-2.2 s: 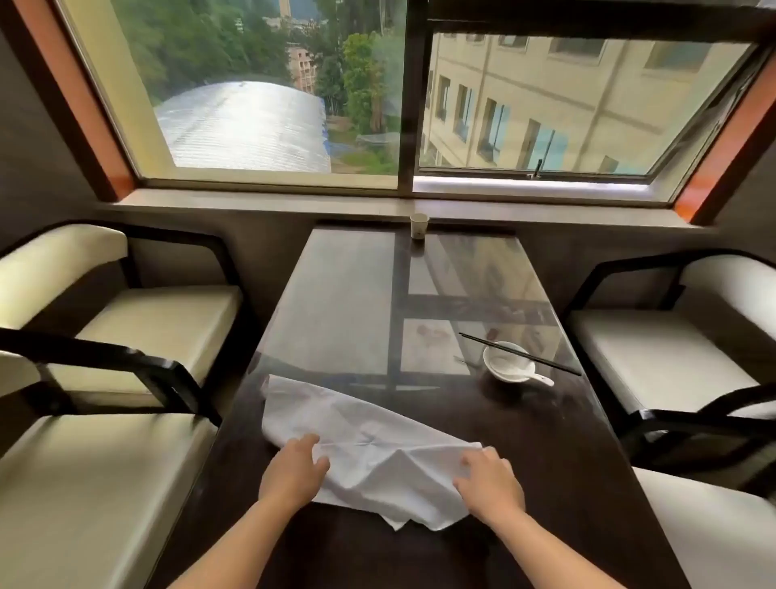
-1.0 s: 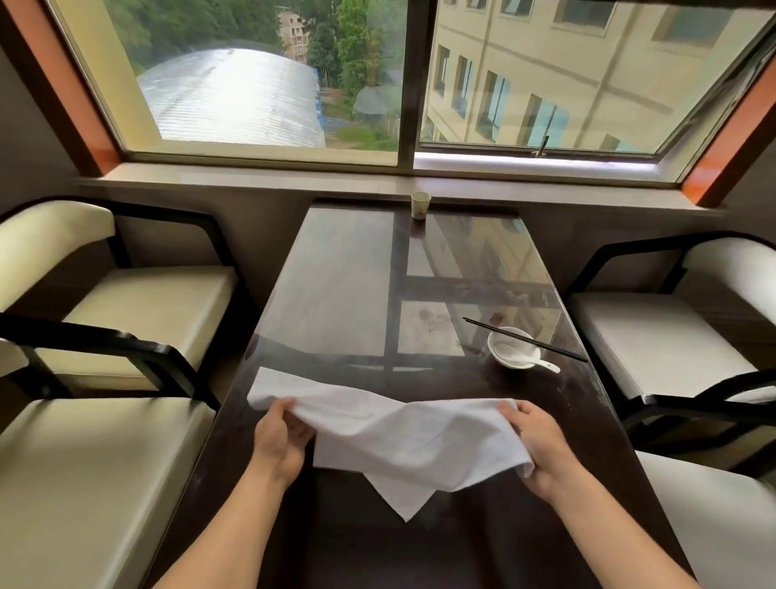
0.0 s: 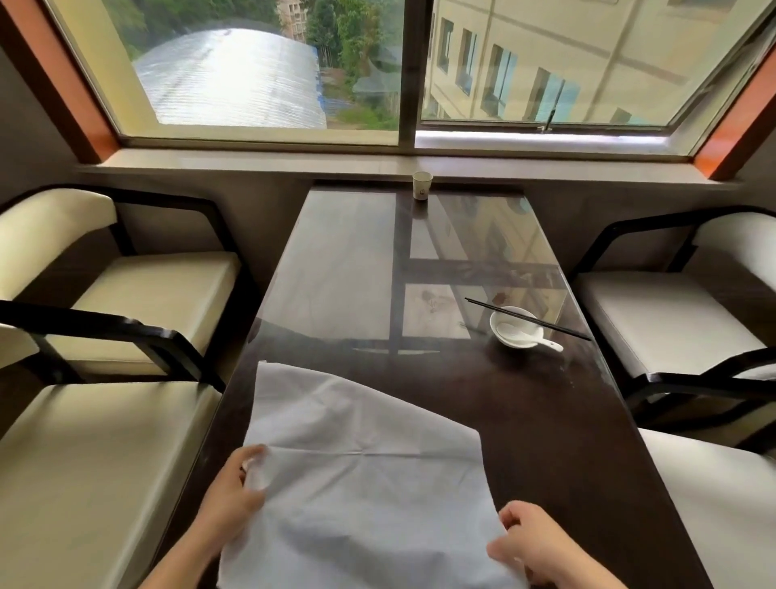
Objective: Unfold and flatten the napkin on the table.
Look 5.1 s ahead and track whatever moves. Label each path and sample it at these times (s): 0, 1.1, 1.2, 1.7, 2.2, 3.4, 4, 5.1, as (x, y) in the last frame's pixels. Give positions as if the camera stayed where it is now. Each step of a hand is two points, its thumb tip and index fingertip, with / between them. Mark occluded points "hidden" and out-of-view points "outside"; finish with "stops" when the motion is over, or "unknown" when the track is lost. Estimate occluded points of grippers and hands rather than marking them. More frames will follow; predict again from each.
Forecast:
white cloth napkin: (364, 476) (368, 457) (372, 451) (378, 442) (379, 432) (380, 430) (383, 422) (381, 444)
left hand: (264, 502)/(267, 457) (290, 357)/(289, 361) (293, 354)/(292, 355) (294, 358)/(279, 353) (290, 337)/(279, 312) (296, 355)/(280, 344) (271, 360)/(272, 337) (321, 493)/(310, 443)
right hand: (496, 560)/(503, 545) (457, 401)/(456, 390) (461, 400)/(457, 375) (471, 389)/(476, 382) (473, 362)/(469, 346) (453, 342)/(448, 353) (478, 337)/(469, 329) (459, 477)/(464, 432)

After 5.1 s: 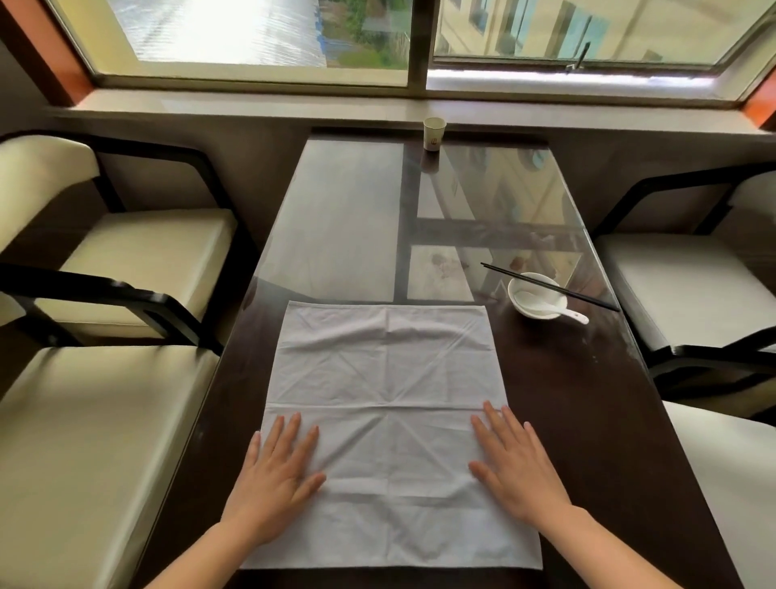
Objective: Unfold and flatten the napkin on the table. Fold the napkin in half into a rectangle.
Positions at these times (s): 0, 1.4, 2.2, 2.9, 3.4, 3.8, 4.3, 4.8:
white cloth napkin: (388, 423) (388, 426) (387, 418) (383, 429) (382, 400) (380, 377) stops
left hand: (323, 474)/(311, 421) (240, 546)/(253, 541) (258, 513)/(262, 504) (247, 453)/(249, 452) (262, 360)/(263, 362) (276, 321)/(275, 325) (285, 322)/(284, 327) (342, 386)/(341, 355)
right hand: (472, 458)/(477, 410) (527, 545)/(530, 552) (536, 497)/(530, 484) (527, 451)/(524, 446) (502, 358)/(500, 358) (486, 327)/(486, 327) (480, 321)/(482, 328) (407, 386)/(409, 349)

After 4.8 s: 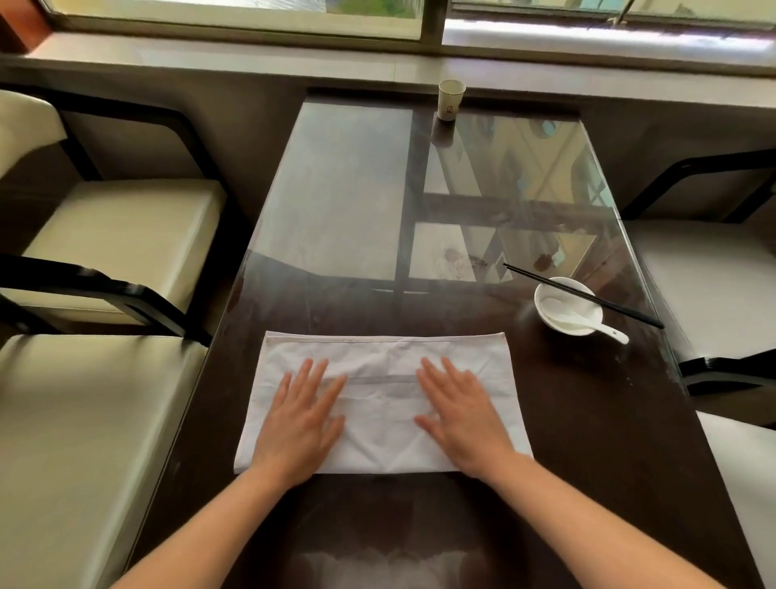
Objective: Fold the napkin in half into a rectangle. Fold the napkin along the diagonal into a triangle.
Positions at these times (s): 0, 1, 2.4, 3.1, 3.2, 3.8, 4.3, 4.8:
white cloth napkin: (382, 403) (386, 404) (406, 456) (382, 448) (379, 446) (379, 442) (383, 440) (384, 438)
left hand: (341, 412)/(340, 373) (291, 438)/(256, 405) (404, 533)/(413, 535) (398, 548)/(396, 520) (397, 541)/(396, 523) (394, 543)/(395, 532) (410, 586)/(404, 519) outside/(391, 528)
right hand: (416, 414)/(419, 368) (511, 446)/(543, 419) (536, 563)/(534, 524) (460, 408)/(448, 401) (451, 401)/(439, 393) (431, 392)/(424, 388) (455, 452)/(445, 429) (426, 558)/(427, 496)

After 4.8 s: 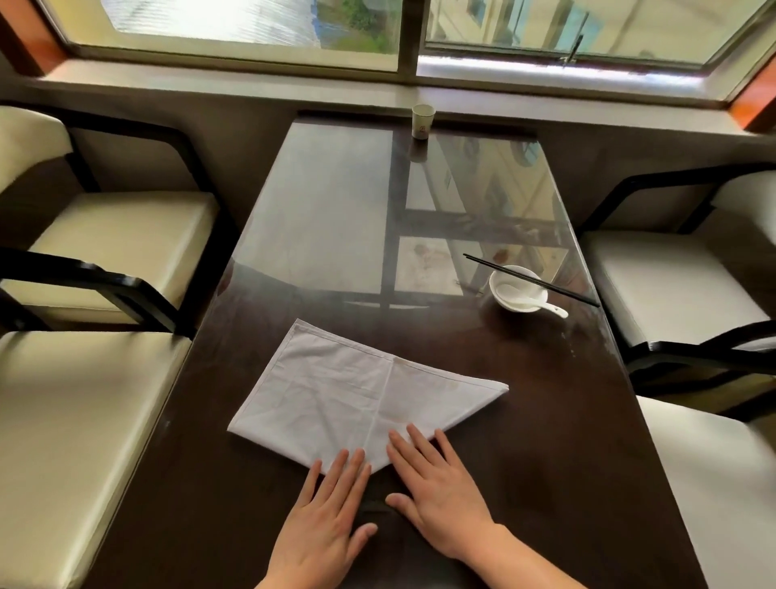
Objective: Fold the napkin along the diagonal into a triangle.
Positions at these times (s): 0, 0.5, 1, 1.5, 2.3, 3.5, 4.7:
white cloth napkin: (354, 396) (357, 397) (360, 399) (363, 403) (362, 421) (395, 446) (394, 412)
left hand: (372, 534)/(359, 475) (372, 531)/(361, 478) (299, 434)/(271, 410) (261, 410)/(252, 416) (282, 453)/(266, 444) (293, 443)/(285, 456) (315, 485)/(313, 440)
right hand: (388, 493)/(391, 446) (459, 432)/(473, 392) (496, 411)/(512, 397) (473, 395)/(473, 411) (412, 470)/(413, 466) (441, 515)/(439, 495) (383, 427)/(381, 434)

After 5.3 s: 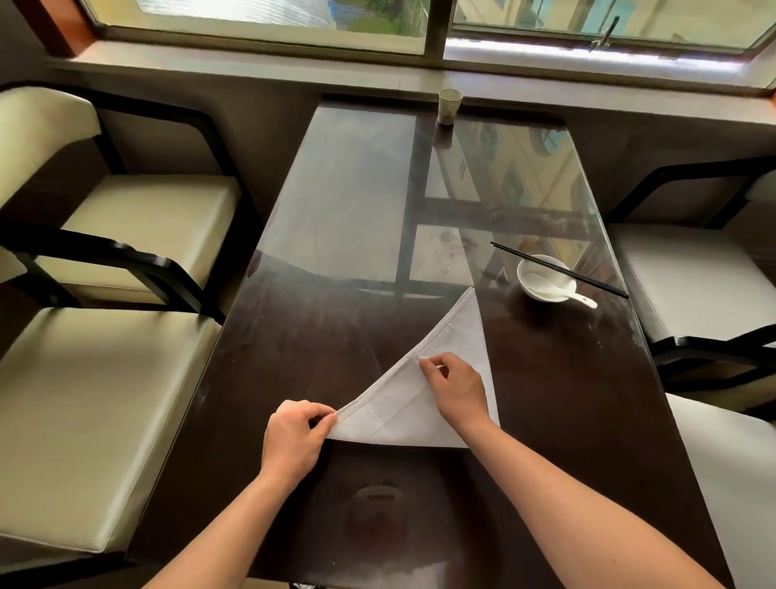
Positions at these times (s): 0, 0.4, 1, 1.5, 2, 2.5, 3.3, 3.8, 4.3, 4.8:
left hand: (332, 417)/(338, 416) (329, 431)/(326, 434) (333, 436)/(321, 443) (339, 440)/(359, 409) (372, 460)/(361, 407) (320, 422)/(323, 399) (344, 432)/(323, 421) (336, 441)/(330, 442) (323, 432)/(338, 423) (355, 405)/(363, 381)
right hand: (422, 358)/(425, 367) (417, 364)/(419, 370) (416, 366)/(421, 367) (433, 429)/(431, 398) (432, 487)/(453, 429) (469, 480)/(476, 442) (471, 478)/(479, 435) (473, 479)/(483, 437) (465, 502)/(472, 459) (473, 479)/(471, 475)

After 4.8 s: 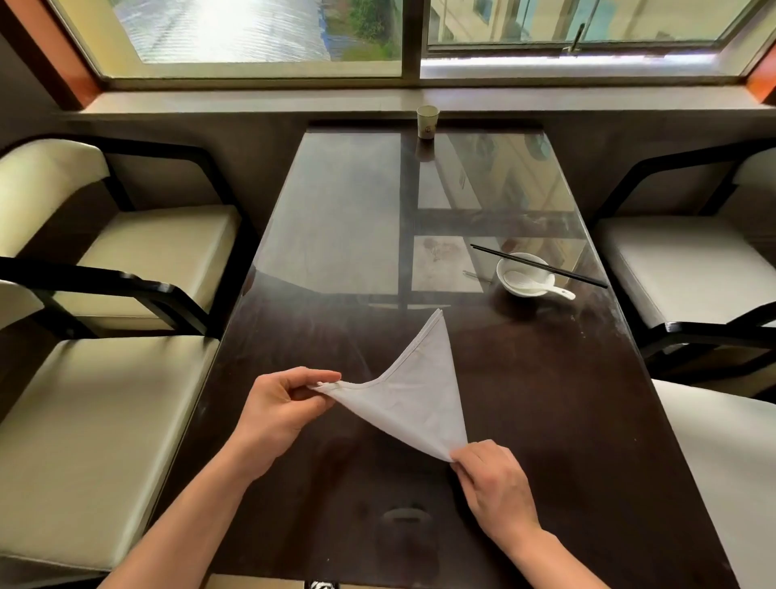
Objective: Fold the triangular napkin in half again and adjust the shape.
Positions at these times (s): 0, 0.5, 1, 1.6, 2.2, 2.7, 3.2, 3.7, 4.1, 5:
white cloth napkin: (412, 393) (424, 376) (424, 369) (430, 377) (435, 392) (432, 379) (420, 384) (420, 380) (417, 380) (408, 357)
left hand: (335, 401)/(341, 378) (388, 337)/(392, 330) (433, 300)/(432, 302) (441, 322)/(440, 300) (460, 349)/(450, 313) (428, 358)/(416, 327) (400, 411)/(377, 379) (429, 429)/(404, 386) (434, 506)/(419, 449) (337, 426)/(350, 405)
right hand: (460, 471)/(457, 466) (431, 448)/(440, 450) (444, 415)/(450, 407) (448, 418)/(460, 408) (449, 425)/(465, 399) (443, 431)/(452, 429) (460, 345)/(468, 358) (454, 337)/(461, 334) (455, 332)/(463, 327) (479, 357)/(479, 347)

